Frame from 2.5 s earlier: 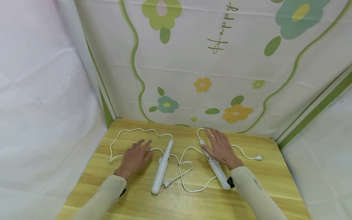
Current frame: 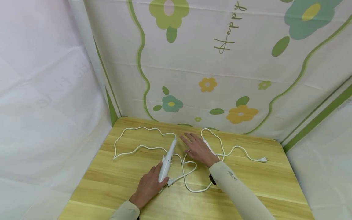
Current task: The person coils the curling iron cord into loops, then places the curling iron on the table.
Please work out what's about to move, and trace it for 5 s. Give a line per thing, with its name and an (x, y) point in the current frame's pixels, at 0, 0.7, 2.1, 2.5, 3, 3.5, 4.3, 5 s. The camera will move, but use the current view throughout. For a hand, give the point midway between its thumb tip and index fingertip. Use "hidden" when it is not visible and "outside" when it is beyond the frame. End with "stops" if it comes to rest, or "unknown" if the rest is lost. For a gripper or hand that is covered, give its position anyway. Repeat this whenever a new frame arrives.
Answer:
white curling iron with cord: (167, 162) (167, 161) (158, 153) (157, 154) (156, 155) (157, 154) (153, 143) (153, 152)
left hand: (164, 172) (161, 173) (142, 158) (143, 157) (143, 158) (145, 158) (138, 149) (140, 156)
right hand: (183, 145) (181, 146) (183, 148) (184, 151) (186, 156) (189, 156) (193, 147) (183, 158)

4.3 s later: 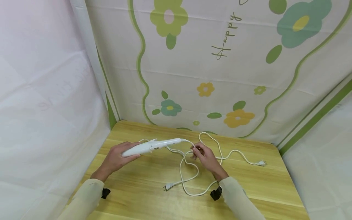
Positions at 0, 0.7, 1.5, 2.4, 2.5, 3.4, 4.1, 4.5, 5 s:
white curling iron with cord: (152, 146) (153, 155) (157, 165) (157, 149) (156, 147) (158, 166) (158, 156) (157, 152) (155, 159)
left hand: (138, 151) (140, 158) (143, 169) (143, 156) (142, 156) (143, 168) (144, 161) (143, 159) (142, 164)
right hand: (191, 150) (182, 161) (184, 163) (184, 160) (185, 158) (183, 159) (182, 166) (184, 167) (184, 160)

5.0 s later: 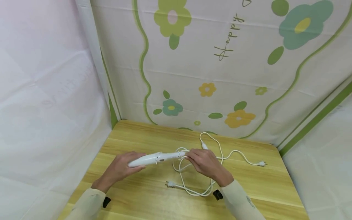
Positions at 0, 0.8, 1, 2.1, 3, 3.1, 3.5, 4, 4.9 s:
white curling iron with cord: (157, 158) (159, 164) (159, 160) (151, 144) (159, 167) (158, 164) (158, 153) (156, 146) (161, 167)
left hand: (144, 163) (145, 166) (145, 163) (137, 152) (144, 170) (144, 168) (144, 159) (142, 155) (147, 170)

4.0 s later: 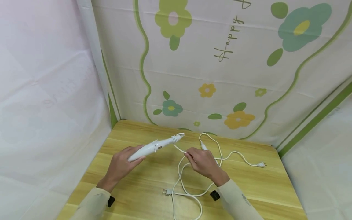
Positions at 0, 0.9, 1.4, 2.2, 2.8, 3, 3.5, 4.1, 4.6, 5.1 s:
white curling iron with cord: (156, 146) (161, 167) (162, 158) (156, 147) (162, 166) (162, 169) (163, 162) (156, 146) (159, 151) (163, 170)
left hand: (142, 155) (147, 170) (147, 162) (142, 155) (149, 169) (148, 171) (148, 166) (142, 154) (145, 158) (149, 173)
right hand: (185, 156) (183, 158) (186, 162) (186, 158) (183, 157) (184, 159) (183, 164) (182, 161) stops

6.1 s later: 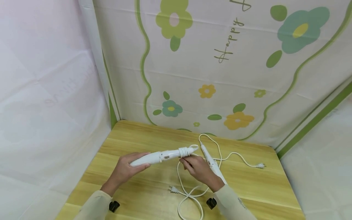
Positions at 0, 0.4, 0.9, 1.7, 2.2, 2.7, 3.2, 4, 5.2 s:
white curling iron with cord: (162, 156) (156, 145) (161, 159) (163, 173) (163, 161) (163, 152) (158, 152) (163, 174) (157, 146)
left hand: (147, 160) (141, 153) (147, 165) (147, 174) (148, 165) (148, 159) (144, 159) (148, 175) (142, 155)
right hand: (181, 165) (181, 162) (183, 156) (182, 165) (182, 167) (181, 166) (184, 161) (182, 164) (181, 164)

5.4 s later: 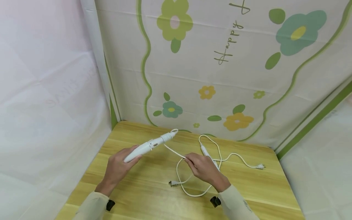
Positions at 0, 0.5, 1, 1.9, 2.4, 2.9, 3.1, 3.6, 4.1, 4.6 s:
white curling iron with cord: (151, 144) (160, 166) (164, 178) (163, 153) (162, 148) (156, 148) (159, 153) (164, 174) (164, 174) (164, 164)
left hand: (138, 155) (147, 171) (149, 178) (149, 160) (148, 158) (143, 157) (145, 161) (150, 176) (148, 175) (148, 167)
right hand: (184, 161) (183, 156) (183, 162) (180, 165) (179, 167) (180, 165) (183, 162) (180, 164) (176, 169) (178, 170)

